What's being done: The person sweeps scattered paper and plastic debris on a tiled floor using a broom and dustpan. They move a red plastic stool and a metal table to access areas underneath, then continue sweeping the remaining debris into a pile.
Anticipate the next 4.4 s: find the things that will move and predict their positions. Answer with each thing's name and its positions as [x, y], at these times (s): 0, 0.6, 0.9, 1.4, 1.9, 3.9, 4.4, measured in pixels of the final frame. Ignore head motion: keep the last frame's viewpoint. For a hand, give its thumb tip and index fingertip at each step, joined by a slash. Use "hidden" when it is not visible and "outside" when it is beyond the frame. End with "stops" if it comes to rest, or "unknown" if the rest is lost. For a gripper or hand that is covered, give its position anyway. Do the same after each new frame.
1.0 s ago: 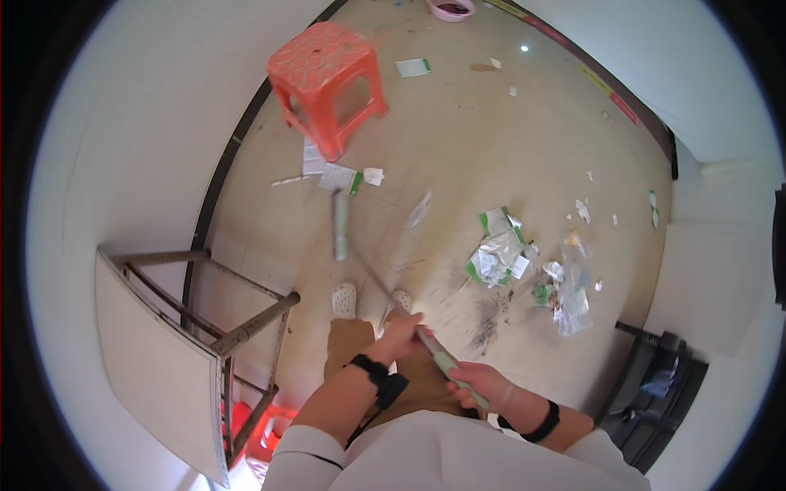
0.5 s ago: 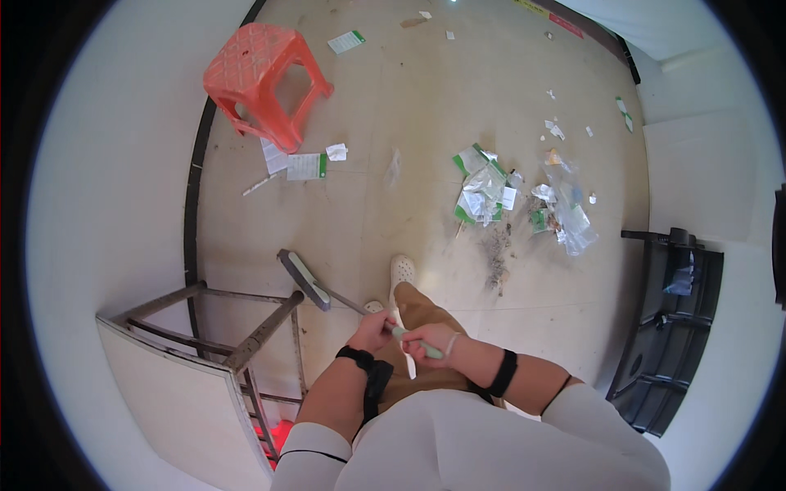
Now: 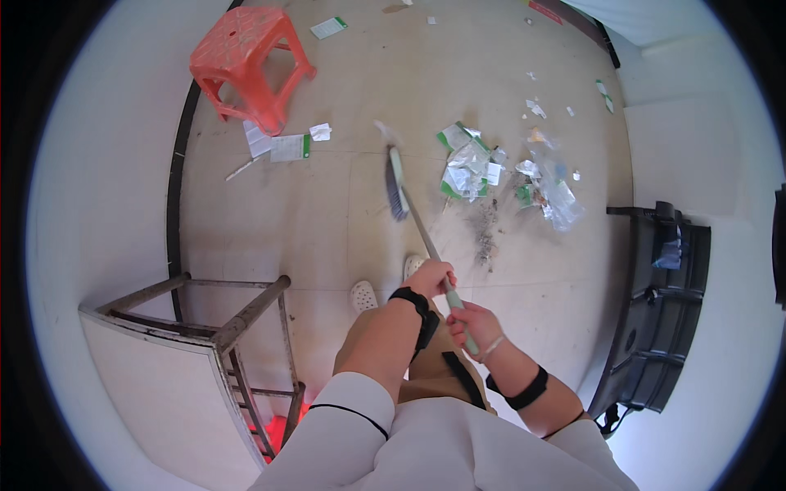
pale green broom: [424, 236] [383, 320] [450, 291] [538, 229] [394, 227] [340, 165] [390, 165]
left hand: [452, 269]/[451, 273] [404, 329]/[411, 334] [474, 323]/[472, 317] [542, 253]/[541, 258] [440, 247]/[443, 251] [385, 189]/[389, 198] [436, 189]/[437, 193]
right hand: [455, 310]/[453, 306] [420, 357]/[421, 358] [485, 319]/[485, 317] [555, 267]/[556, 271] [474, 270]/[467, 271] [410, 205]/[412, 212] [466, 184]/[464, 191]

